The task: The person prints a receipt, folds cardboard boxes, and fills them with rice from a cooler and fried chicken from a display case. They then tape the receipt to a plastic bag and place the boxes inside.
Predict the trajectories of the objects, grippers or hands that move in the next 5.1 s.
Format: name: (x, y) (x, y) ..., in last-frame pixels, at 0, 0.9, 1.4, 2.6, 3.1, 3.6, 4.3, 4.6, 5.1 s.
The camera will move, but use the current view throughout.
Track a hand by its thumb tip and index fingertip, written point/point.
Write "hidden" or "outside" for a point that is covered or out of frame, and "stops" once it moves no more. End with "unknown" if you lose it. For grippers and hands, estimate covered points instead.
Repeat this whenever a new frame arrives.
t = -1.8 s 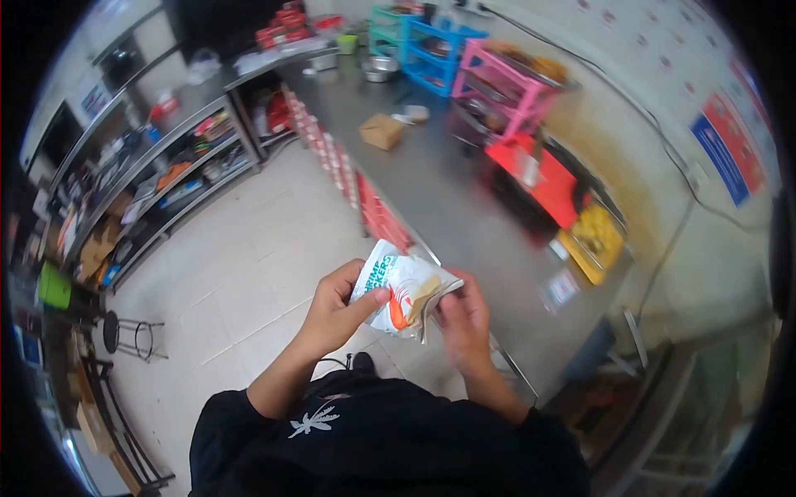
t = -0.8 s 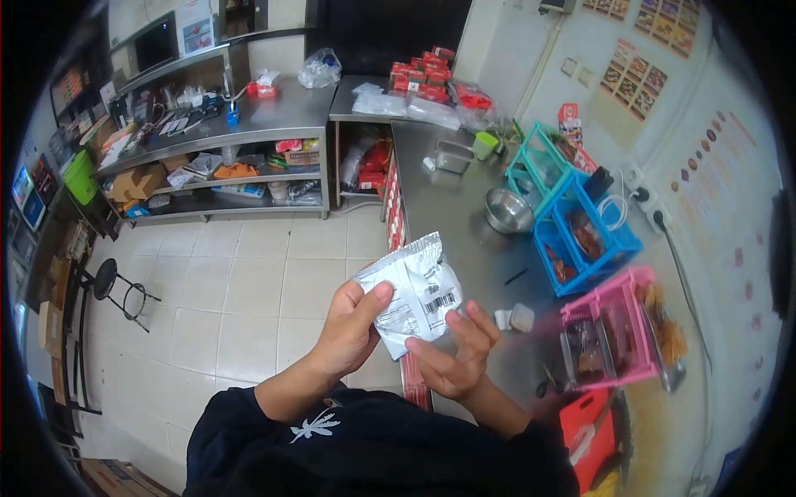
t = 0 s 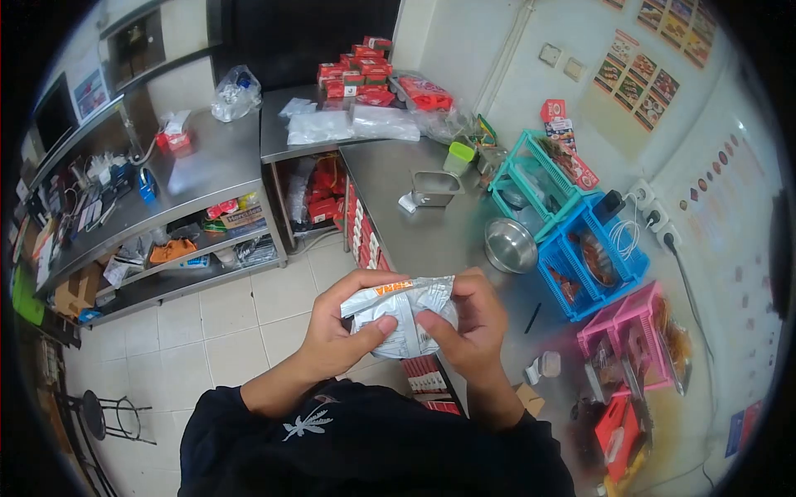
white shrimp cracker packet: (400, 317) (421, 295) (449, 305) (453, 276) (464, 237) stops
brown cardboard food box: (529, 400) hidden hidden (523, 401) (503, 376) (498, 335) stops
clear plastic carrier bag: hidden hidden hidden hidden hidden (332, 115) (322, 123) (323, 119) (334, 74)
left hand: (396, 322)/(401, 278) (415, 246)/(412, 249) (470, 269)/(465, 259) (449, 277)/(448, 281) (459, 262)/(455, 269) (350, 146)/(347, 139) (318, 140)/(315, 138) (319, 133)/(317, 135) (329, 62)/(330, 71)
right hand: (416, 315)/(438, 293) (463, 281)/(453, 270) (508, 296)/(497, 280) (533, 386)/(556, 375) (504, 370)/(528, 360) (518, 291)/(529, 285) (464, 164)/(470, 161) (462, 159)/(468, 155) (432, 141)/(431, 146)

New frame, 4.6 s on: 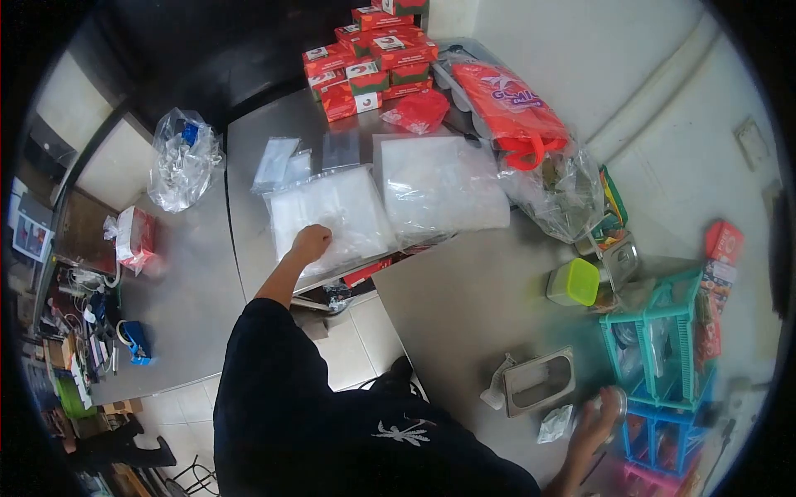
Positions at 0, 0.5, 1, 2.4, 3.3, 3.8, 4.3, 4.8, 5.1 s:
brown cardboard food box: outside outside outside outside outside outside outside (544, 486) (540, 475)
clear plastic carrier bag: (328, 220) (309, 238) (524, 450) outside outside outside (555, 493) (545, 496) (546, 492)
left hand: (329, 241)/(326, 243) (279, 179)/(295, 203) (474, 448)/(481, 441) outside outside (537, 490)/(541, 485) (544, 481)/(547, 477) (521, 492)/(521, 490) (526, 490)/(524, 491)
right hand: (591, 406)/(603, 392) (559, 402)/(554, 395) (569, 418)/(563, 401) outside outside outside outside outside/(574, 486) (532, 492)/(563, 477)

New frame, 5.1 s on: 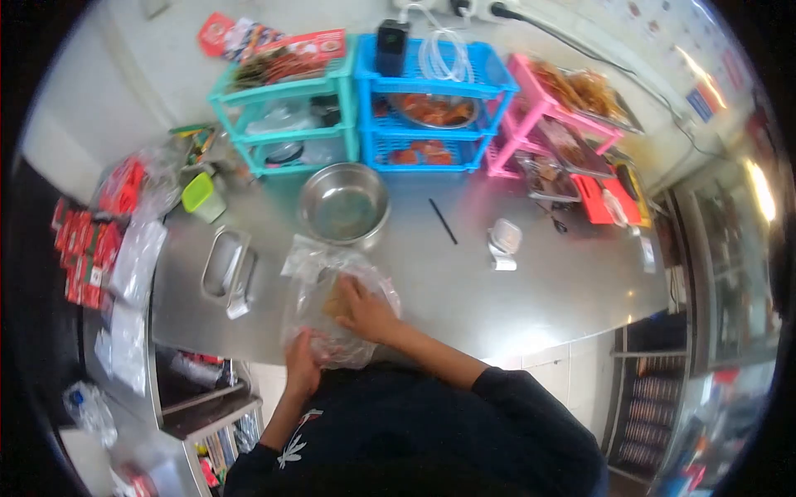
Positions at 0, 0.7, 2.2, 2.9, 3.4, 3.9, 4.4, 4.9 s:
white shrimp cracker packet: (303, 258) (303, 258) (265, 230) hidden hidden (276, 305) stops
clear plastic carrier bag: (340, 307) (344, 298) (320, 308) (343, 300) (335, 307) stops
small clear lidded cup: (505, 236) (470, 220) (338, 300) stops
small curled order receipt: (502, 260) (461, 249) hidden (449, 239) stops
left hand: (305, 329)/(315, 332) (292, 301)/(293, 301) (254, 335)/(249, 301) (215, 319)/(224, 286) (109, 221)/(118, 217) (119, 207)/(122, 205) (206, 307)/(216, 316) (188, 297)/(195, 296)
right hand: (343, 321)/(349, 276) (462, 236)/(477, 204) (275, 244)/(272, 199) (319, 319)/(307, 309) (245, 209)/(255, 205) (234, 285)/(243, 289) (232, 276)/(241, 283) (236, 277)/(248, 277)

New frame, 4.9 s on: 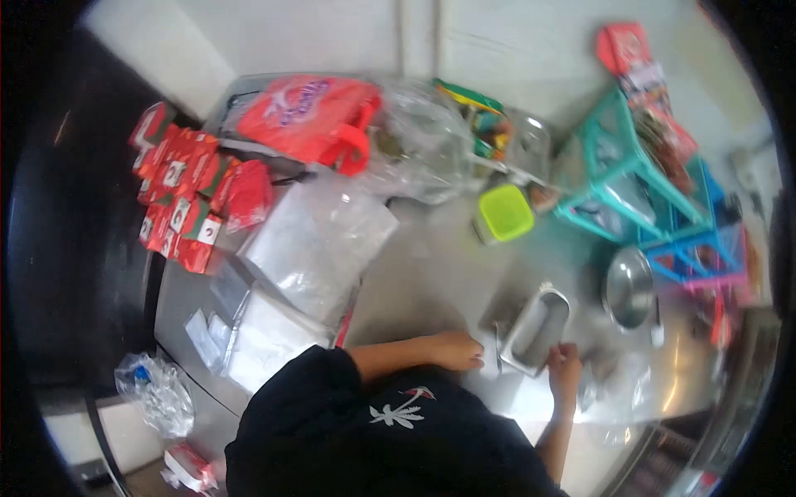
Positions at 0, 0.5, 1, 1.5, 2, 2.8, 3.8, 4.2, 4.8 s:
white shrimp cracker packet: (587, 386) (587, 386) (587, 386) (587, 386) (587, 386) (587, 386) hidden hidden (689, 425)
brown cardboard food box: (616, 381) (616, 381) (616, 381) (616, 381) (616, 381) (616, 381) hidden hidden (659, 464)
clear plastic carrier bag: (609, 383) (609, 383) (609, 383) (609, 383) (609, 383) (609, 383) hidden hidden (655, 455)
thin crumpled clear plastic bag: hidden hidden (627, 190) (669, 217) (687, 405) (669, 415) (601, 383) (608, 419) hidden
left hand: (481, 360)/(478, 352) (359, 197)/(363, 196) (344, 231)/(348, 230) (464, 294)/(468, 292) (623, 448)/(655, 423) (646, 434)/(651, 431) (620, 379)/(621, 359) (622, 391)/(629, 373) (695, 483)/(686, 473)
right hand: (552, 349)/(559, 349) (644, 253)/(646, 246) (630, 200)/(632, 199) (689, 246)/(697, 248) (685, 440)/(681, 429) (684, 401)/(684, 395) (621, 394)/(641, 376) (625, 410)/(633, 398) (660, 461)/(644, 440)

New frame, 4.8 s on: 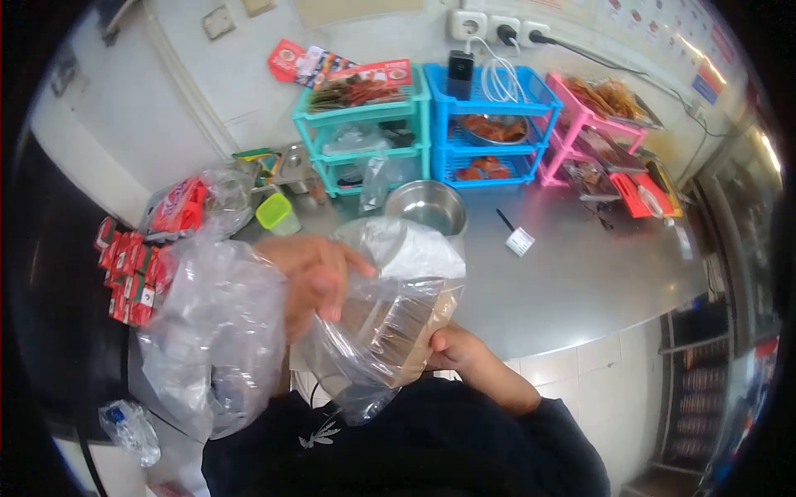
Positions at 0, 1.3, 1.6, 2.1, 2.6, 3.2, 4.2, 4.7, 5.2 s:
brown cardboard food box: (400, 329) (178, 371) (249, 415) (272, 456) hidden hidden hidden hidden hidden
clear plastic carrier bag: (386, 317) (207, 377) (283, 414) (307, 439) outside outside hidden hidden hidden
thin crumpled clear plastic bag: (214, 335) (175, 430) (248, 465) outside outside outside hidden hidden hidden
left hand: (332, 281)/(359, 291) (154, 360)/(161, 368) (229, 405)/(229, 414) (259, 459)/(255, 466) outside outside unknown
right hand: (441, 335)/(384, 312) (314, 286)/(315, 285) (315, 283)/(316, 282) (280, 270)/(279, 269) outside outside unknown

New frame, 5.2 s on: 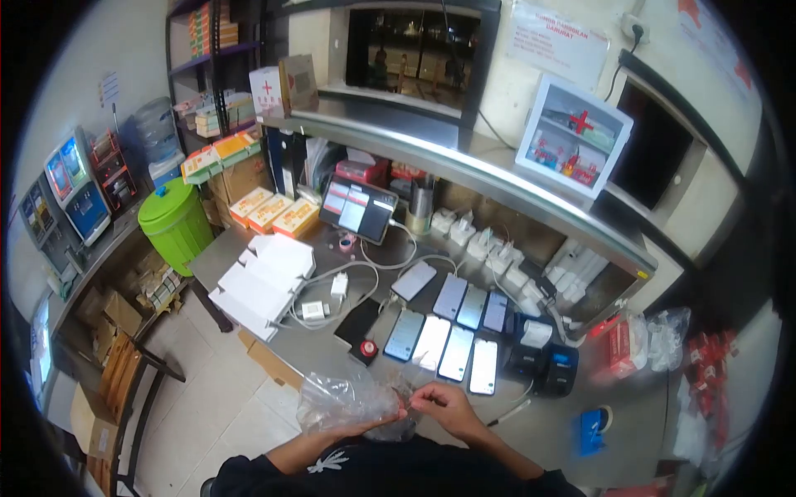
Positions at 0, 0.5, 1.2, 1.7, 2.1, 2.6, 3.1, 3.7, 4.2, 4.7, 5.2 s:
clear plastic carrier bag: (396, 404) (466, 399) (564, 427) hidden hidden hidden hidden hidden hidden hidden hidden
thin crumpled clear plastic bag: (342, 404) (411, 420) (528, 446) (550, 436) (564, 435) (564, 435) (558, 433) (563, 438) (568, 434) (575, 434) (569, 440)
left hand: (407, 413)/(399, 412) (455, 417)/(457, 412) (568, 438)/(571, 432) (520, 400)/(520, 382) (367, 244)/(357, 236) (344, 225)/(327, 212) (344, 223)/(332, 209) (361, 179)/(359, 179) (404, 94)/(415, 106) (413, 101)/(395, 92) (398, 116)/(388, 102)
right hand: (415, 404)/(413, 401) (482, 412)/(486, 406) (558, 449)/(566, 437) (567, 445)/(577, 438) (609, 420)/(619, 412) (575, 376)/(592, 365) (560, 358)/(576, 349) (567, 397)/(582, 382) (560, 393)/(565, 388) (558, 376)/(565, 371) (561, 379)/(567, 374)

